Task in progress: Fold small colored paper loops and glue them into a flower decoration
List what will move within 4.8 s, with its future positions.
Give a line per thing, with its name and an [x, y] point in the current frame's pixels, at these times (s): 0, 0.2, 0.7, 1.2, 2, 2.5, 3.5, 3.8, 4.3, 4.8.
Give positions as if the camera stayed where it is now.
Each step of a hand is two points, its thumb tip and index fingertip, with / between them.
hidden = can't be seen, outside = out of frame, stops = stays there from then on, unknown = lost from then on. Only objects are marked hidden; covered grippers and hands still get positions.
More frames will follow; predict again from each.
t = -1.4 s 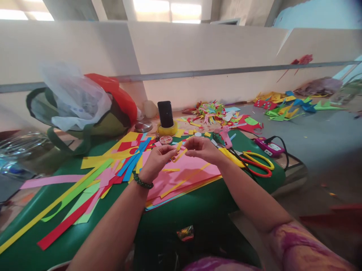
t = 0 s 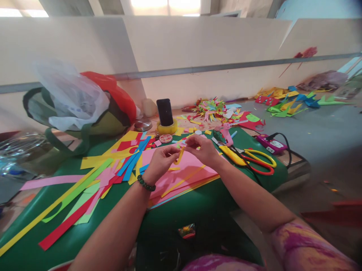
yellow paper loop: hidden hidden hidden hidden hidden hidden hidden hidden [172, 165] [175, 158]
left hand: [182, 154]/[182, 154] [182, 154]/[182, 154] [182, 155]/[183, 153] [185, 156]/[183, 154] [185, 156]/[182, 157] [186, 157]/[182, 157] [183, 151]/[178, 152] [176, 159]/[170, 159] [171, 169]/[168, 169] [177, 163]/[173, 158]
right hand: [184, 148]/[186, 146] [183, 148]/[186, 146] [182, 147]/[186, 145] [183, 149]/[186, 142] [182, 145]/[185, 142] [181, 145]/[184, 142] [182, 146]/[183, 141] [185, 147]/[185, 141] [189, 150]/[187, 150] [180, 159]/[179, 156]

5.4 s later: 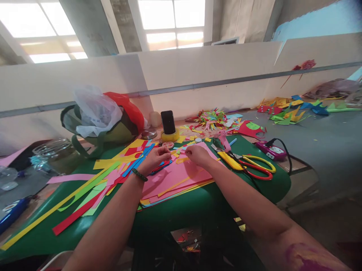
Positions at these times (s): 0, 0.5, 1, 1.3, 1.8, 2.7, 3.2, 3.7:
left hand: [175, 154]/[170, 157] [176, 156]/[171, 158] [176, 161]/[174, 161] [176, 161]/[175, 162] [176, 153]/[173, 145] [164, 145]/[160, 142] [167, 164]/[163, 156] [160, 169]/[161, 164]
right hand: [188, 153]/[185, 154] [189, 158]/[187, 159] [178, 158]/[180, 158] [177, 159]/[179, 159] [174, 156]/[177, 156] [191, 156]/[189, 157] [180, 158]/[179, 159] [180, 161]/[179, 162]

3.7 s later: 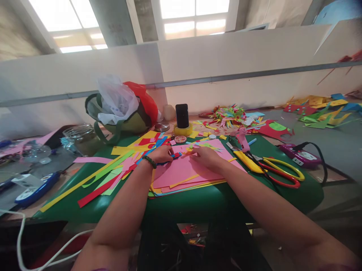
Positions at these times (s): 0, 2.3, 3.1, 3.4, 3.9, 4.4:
short blue paper strip: [175, 156] [168, 157] stops
left hand: [172, 161]/[173, 156] [175, 139]/[175, 140] [274, 174]/[262, 155] unknown

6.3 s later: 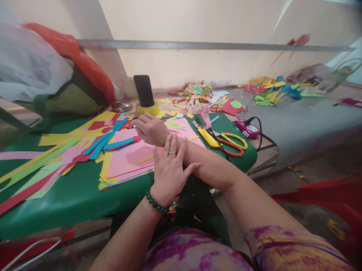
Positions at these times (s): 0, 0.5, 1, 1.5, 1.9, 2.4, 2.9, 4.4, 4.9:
left hand: [200, 162]/[187, 139] [243, 207]/[240, 173] [236, 174]/[220, 167] [305, 228]/[266, 213] [208, 161]/[201, 150] [143, 119]/[146, 109] [145, 125]/[150, 123] [137, 132]/[137, 134] [141, 133]/[142, 133]
right hand: [135, 127]/[130, 125] [138, 125]/[133, 123] [133, 128]/[129, 125] [134, 125]/[130, 123] [132, 126]/[128, 122] [147, 118]/[142, 111] [148, 120]/[145, 116] [160, 134]/[157, 137] [161, 135]/[158, 136]

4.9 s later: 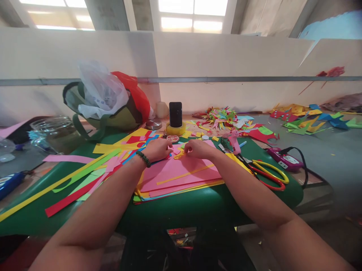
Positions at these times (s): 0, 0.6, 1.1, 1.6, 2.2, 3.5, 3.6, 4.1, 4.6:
yellow paper loop: [180, 154] [178, 145] [176, 141] [176, 142] [180, 141] [173, 134] stops
left hand: [172, 150]/[171, 150] [187, 147]/[179, 150] [182, 144]/[176, 145] [183, 148]/[177, 146] [181, 144]/[176, 145] [184, 138]/[179, 139] [184, 137]/[179, 139] [184, 138]/[179, 141] [183, 136]/[178, 138]
right hand: [188, 154]/[185, 155] [179, 147]/[180, 147] [181, 148]/[181, 143] [180, 147]/[179, 141] [181, 144]/[180, 138] [177, 142]/[181, 135] stops

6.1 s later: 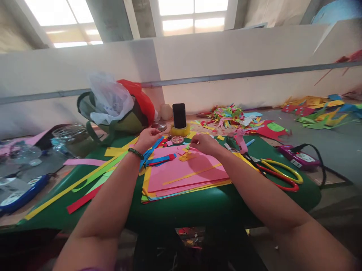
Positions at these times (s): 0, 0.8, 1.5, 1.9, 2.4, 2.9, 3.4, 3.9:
wide blue paper strip: hidden hidden hidden hidden hidden [156, 144] [177, 144] [181, 138]
bunch of blue paper strips: [150, 151] [150, 151] [150, 151] [150, 151] [147, 154] [143, 157] [167, 150] [144, 159]
left hand: [164, 135]/[162, 137] [162, 158]/[157, 154] [163, 159]/[160, 156] [164, 158]/[157, 155] unknown
right hand: [191, 145]/[191, 146] [192, 140]/[191, 143] [199, 128]/[196, 130] [197, 132]/[195, 134] [195, 134]/[193, 137] [193, 135]/[192, 138] [180, 143]/[180, 141] [183, 142]/[185, 136]

